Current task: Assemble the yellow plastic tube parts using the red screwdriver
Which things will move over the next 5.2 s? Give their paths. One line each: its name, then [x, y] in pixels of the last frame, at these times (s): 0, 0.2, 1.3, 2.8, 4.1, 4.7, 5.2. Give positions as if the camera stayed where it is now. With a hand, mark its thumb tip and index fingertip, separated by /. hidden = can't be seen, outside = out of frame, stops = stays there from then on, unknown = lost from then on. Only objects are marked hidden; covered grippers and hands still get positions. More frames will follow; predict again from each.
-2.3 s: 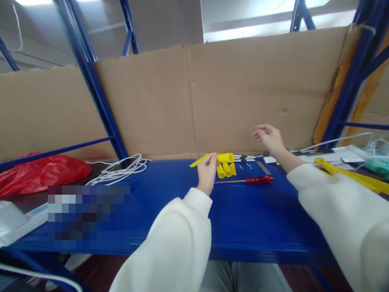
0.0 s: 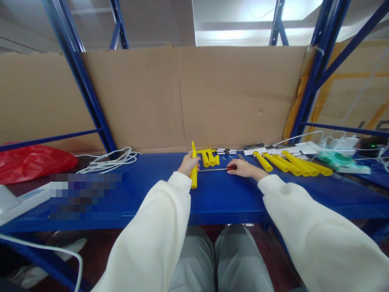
yellow plastic scraper with tube handle: [194, 168] [194, 168] [187, 171] stops
red-handled screwdriver: [221, 169] [222, 170] [225, 161] [223, 164] stops
left hand: [199, 159]/[200, 155] [199, 159]/[200, 156] [196, 169]/[197, 166] stops
right hand: [227, 171]/[225, 170] [229, 171]/[227, 171] [234, 161]/[232, 160] [230, 166]/[232, 166] stops

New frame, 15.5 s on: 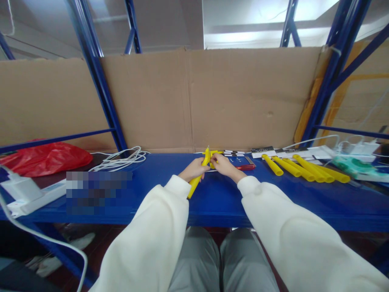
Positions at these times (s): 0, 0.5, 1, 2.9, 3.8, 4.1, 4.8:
left hand: [209, 169]/[211, 166] [209, 168]/[212, 165] [209, 168]/[212, 166] [208, 170]/[211, 167] [209, 170]/[211, 168] [209, 170]/[210, 168] [199, 166]/[195, 160]
right hand: [211, 160]/[209, 161] [212, 160]/[210, 162] [212, 160]/[211, 162] [241, 157]/[242, 158] [241, 161]/[237, 164] stops

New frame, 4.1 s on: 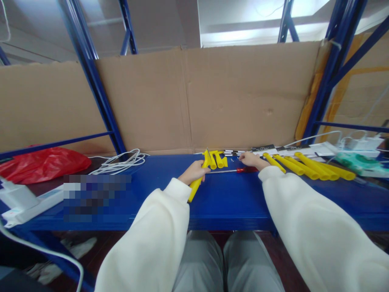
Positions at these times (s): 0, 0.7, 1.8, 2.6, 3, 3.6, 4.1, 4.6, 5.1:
red-handled screwdriver: [233, 171] [233, 171] [229, 170] [227, 164] stops
left hand: [209, 171]/[211, 169] [199, 167]/[195, 161] [198, 165]/[193, 160] [199, 165]/[195, 161] [199, 166]/[197, 161] stops
right hand: [242, 160]/[237, 161] [241, 160]/[236, 161] [235, 172]/[236, 171] [234, 168]/[235, 165] [234, 167]/[235, 164] [234, 167]/[235, 164] [235, 168]/[236, 165] stops

